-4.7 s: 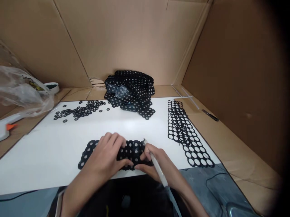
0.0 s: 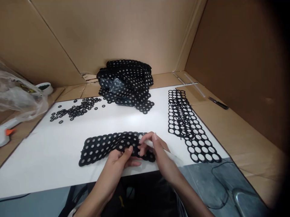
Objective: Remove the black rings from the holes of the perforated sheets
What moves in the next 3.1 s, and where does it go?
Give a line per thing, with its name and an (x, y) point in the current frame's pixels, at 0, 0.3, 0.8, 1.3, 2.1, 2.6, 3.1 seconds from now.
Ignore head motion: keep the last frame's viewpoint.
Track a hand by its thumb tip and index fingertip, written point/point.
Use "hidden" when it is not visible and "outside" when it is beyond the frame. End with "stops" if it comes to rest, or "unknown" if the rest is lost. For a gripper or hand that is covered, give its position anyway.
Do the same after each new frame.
black perforated ring sheet: (118, 146) (119, 144) (120, 143) (124, 140) (125, 142) (123, 147) (125, 146)
white-handled craft knife: (164, 152) (163, 150) (162, 159) (161, 162) (175, 156) (153, 146) (156, 143)
left hand: (137, 144)/(139, 154) (139, 142)/(139, 164) (136, 141)/(136, 170) (135, 142)/(133, 172) (133, 144)/(131, 174) (127, 150)/(124, 179) (119, 165)/(117, 159)
right hand: (154, 132)/(141, 144) (151, 135)/(146, 146) (146, 149)/(149, 148) (146, 152)/(147, 151) (157, 138)/(151, 144) (135, 154)/(147, 143) (135, 153)/(149, 142)

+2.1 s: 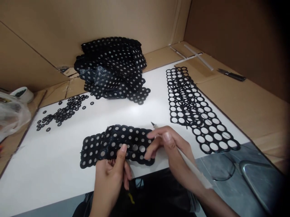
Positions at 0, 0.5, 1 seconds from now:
black perforated ring sheet: (118, 145) (116, 151) (115, 153)
white-handled craft knife: (182, 157) (153, 146) (155, 142)
left hand: (129, 144)/(131, 179) (122, 154)/(124, 185) (111, 178)/(107, 171)
right hand: (156, 135)/(150, 143) (131, 159)/(145, 142) (130, 159)/(147, 141)

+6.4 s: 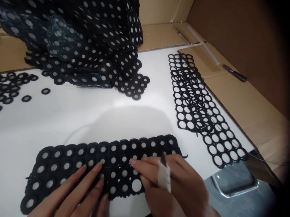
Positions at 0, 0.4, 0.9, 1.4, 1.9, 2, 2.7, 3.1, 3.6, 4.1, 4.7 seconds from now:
black perforated ring sheet: (105, 169) (105, 170) (105, 168) (105, 166) (109, 179) (109, 179) (114, 212) outside outside (110, 198) (109, 197)
white-handled craft knife: (165, 180) (180, 187) (273, 203) outside outside outside outside outside hidden outside outside
right hand: (149, 178)/(145, 192) (160, 172)/(162, 188) (213, 152)/(241, 173) (273, 157)/(252, 188) (289, 177)/(223, 177) (282, 186)/(234, 193) outside (227, 212)/(207, 210) outside (197, 200)/(200, 211) (187, 201)/(196, 216)

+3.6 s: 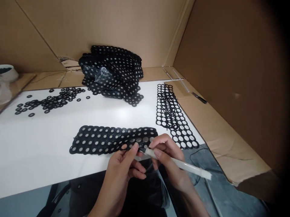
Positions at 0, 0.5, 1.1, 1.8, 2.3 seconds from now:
white-handled craft knife: (177, 163) (174, 161) (171, 163) (171, 156) (159, 154)
left hand: (141, 142)/(139, 152) (141, 139)/(139, 155) (140, 140)/(139, 158) (129, 141)/(127, 163) (123, 152)/(120, 156)
right hand: (155, 147)/(152, 148) (152, 146)/(152, 149) (149, 149)/(150, 151) (150, 141)/(161, 146) (134, 144)/(151, 144)

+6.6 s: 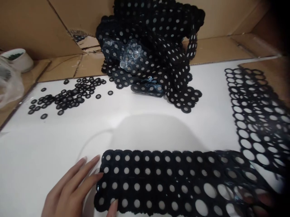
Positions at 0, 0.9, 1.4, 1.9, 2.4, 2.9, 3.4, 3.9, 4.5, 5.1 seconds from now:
black perforated ring sheet: hidden hidden (161, 180) (205, 197) outside outside (175, 201) (172, 201) (181, 202) outside

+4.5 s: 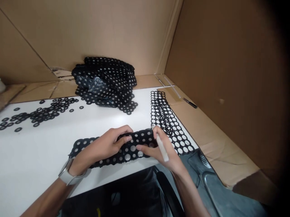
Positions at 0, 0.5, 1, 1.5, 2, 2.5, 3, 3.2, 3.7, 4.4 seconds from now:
black perforated ring sheet: (114, 149) (117, 151) (120, 147) (124, 145) (127, 147) (125, 148) (122, 148) (121, 148) (120, 148) (123, 149)
white-handled craft knife: (160, 143) (159, 149) (163, 144) (168, 143) (170, 144) (170, 150) (167, 147) (166, 153) (166, 155) (179, 145)
left hand: (132, 135)/(132, 137) (127, 145)/(128, 153) unknown
right hand: (138, 143)/(156, 138) (133, 148)/(142, 142) (144, 138)/(153, 139) (150, 134)/(163, 137) (156, 133)/(168, 138) (174, 148)/(159, 143) (149, 146)/(152, 144) (149, 149)/(151, 147) (150, 152)/(150, 149) (165, 129)/(163, 129)

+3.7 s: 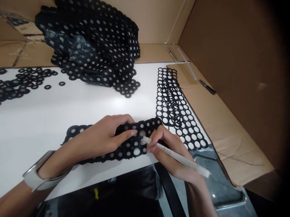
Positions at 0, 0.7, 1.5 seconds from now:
black perforated ring sheet: (114, 142) (118, 144) (118, 155)
white-handled craft knife: (174, 156) (201, 149) (168, 155)
left hand: (137, 131)/(134, 133) (137, 133)/(137, 132) (123, 150)/(125, 158)
right hand: (153, 148)/(154, 147) (180, 123)/(176, 123) (139, 152)/(159, 147)

